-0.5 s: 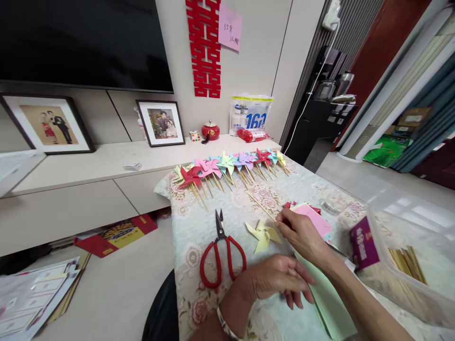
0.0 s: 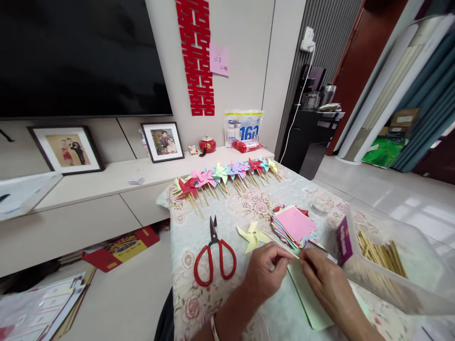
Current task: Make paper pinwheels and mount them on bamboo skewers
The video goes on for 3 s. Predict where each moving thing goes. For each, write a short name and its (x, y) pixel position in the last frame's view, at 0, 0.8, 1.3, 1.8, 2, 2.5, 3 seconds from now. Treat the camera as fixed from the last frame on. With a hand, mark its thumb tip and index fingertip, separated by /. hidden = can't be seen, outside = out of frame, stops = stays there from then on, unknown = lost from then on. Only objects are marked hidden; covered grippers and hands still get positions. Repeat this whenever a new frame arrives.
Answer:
bamboo skewer: (291, 253) (258, 271) (260, 272) (273, 273) (272, 273) (273, 265) (278, 264)
left hand: (286, 260)/(293, 261) (270, 257)/(263, 257) (273, 257)/(265, 258) (280, 275)/(281, 268) (282, 275)/(284, 268) (280, 273)/(278, 265) (282, 269)/(275, 264)
right hand: (302, 259)/(302, 268) (266, 241)/(264, 242) (266, 247)/(269, 255) (278, 243)/(283, 253) (280, 243)/(285, 252) (274, 244)/(277, 254) (278, 243)/(280, 255)

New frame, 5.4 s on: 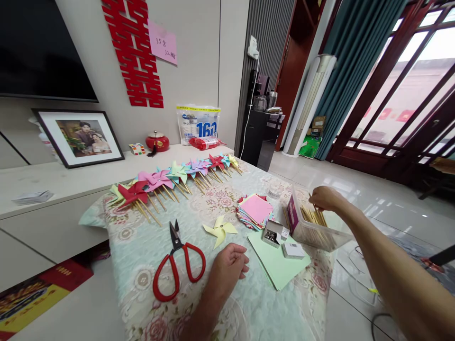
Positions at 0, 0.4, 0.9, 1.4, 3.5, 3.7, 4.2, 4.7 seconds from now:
bamboo skewer: hidden (252, 244) (247, 246) (246, 238) hidden hidden hidden (274, 211)
bamboo skewer: hidden hidden hidden hidden hidden (288, 208) (236, 227) (238, 232)
left hand: (248, 259)/(245, 253) (249, 250)/(247, 250) (251, 254)/(248, 254) (250, 250)/(245, 249) (250, 257)/(248, 253) (248, 252)/(245, 249) (238, 242)/(234, 244) (241, 250)/(236, 251)
right hand: (307, 195)/(309, 200) (251, 231)/(256, 239) (246, 231)/(249, 236) (246, 234)/(251, 239) unknown

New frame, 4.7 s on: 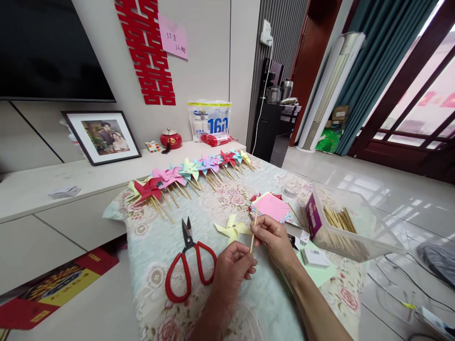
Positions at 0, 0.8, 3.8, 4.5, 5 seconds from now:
bamboo skewer: (253, 235) (262, 242) hidden (258, 241) (254, 239)
left hand: (256, 254)/(251, 256) (261, 259)/(256, 266) (263, 261)/(259, 256) (257, 256)/(255, 251) (254, 262)/(256, 247)
right hand: (252, 226)/(254, 230) (262, 218)/(263, 224) (285, 199)/(288, 194) (259, 233)/(254, 223) unknown

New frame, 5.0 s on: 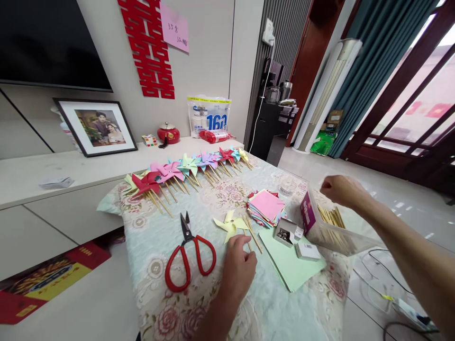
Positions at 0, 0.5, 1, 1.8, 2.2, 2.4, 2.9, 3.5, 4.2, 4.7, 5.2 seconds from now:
bamboo skewer: hidden hidden (331, 201) (256, 231) (253, 235) (251, 239) (249, 239) (237, 237) (240, 232) (219, 261) (195, 307)
bamboo skewer: hidden hidden (333, 201) (257, 231) (254, 235) (255, 232) (258, 233) (260, 234) (249, 225) (238, 240) (243, 249)
left hand: (251, 255)/(253, 242) (252, 257)/(256, 242) (253, 256)/(256, 244) (246, 235)/(248, 239) (258, 244)/(254, 247) (256, 243)/(254, 248) (254, 245)/(249, 248) (257, 258)/(255, 258) (243, 235)/(240, 239) (224, 241)/(222, 244) (204, 284)/(201, 280)

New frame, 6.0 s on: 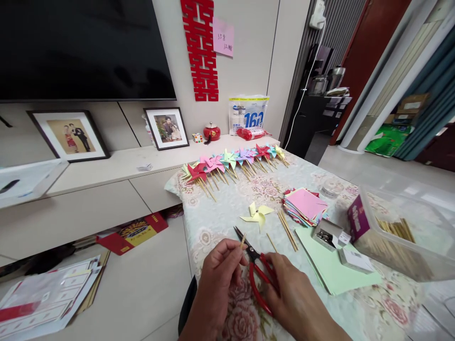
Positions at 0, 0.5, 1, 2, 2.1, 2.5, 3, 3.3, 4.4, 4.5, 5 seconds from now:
red-handled scissors: (257, 260) (277, 276) (307, 301) (304, 293) (305, 292) (305, 292) (308, 295) (309, 276) (308, 261) (308, 262) (317, 295)
bamboo skewer: (240, 249) (259, 249) (268, 254) (271, 260) (271, 260) (254, 293) (252, 297) (274, 285) (284, 270) (286, 274) (270, 263)
left hand: (246, 244)/(245, 255) (265, 249)/(261, 259) (271, 258)/(270, 264) (278, 264)/(273, 268) (280, 264)/(274, 269) (278, 264)/(274, 270) (276, 267)/(273, 272) (277, 248)/(274, 244) (275, 263)/(288, 269) (278, 268)/(290, 276) (274, 269)/(267, 274)

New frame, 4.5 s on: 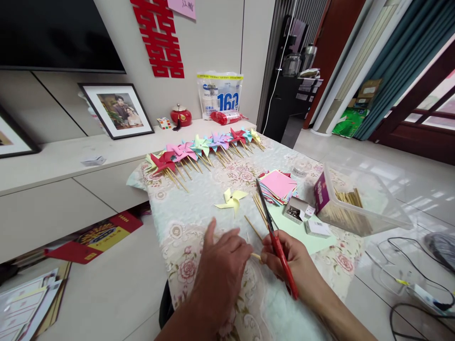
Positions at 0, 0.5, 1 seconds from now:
red-handled scissors: (274, 240) (282, 269) (286, 287)
bamboo skewer: (254, 255) (239, 248) (244, 248)
left hand: (247, 251)/(258, 257) (243, 252)/(236, 258) (246, 259)/(244, 262)
right hand: (258, 255)/(266, 249) (280, 295)/(283, 298) (296, 327)/(296, 311)

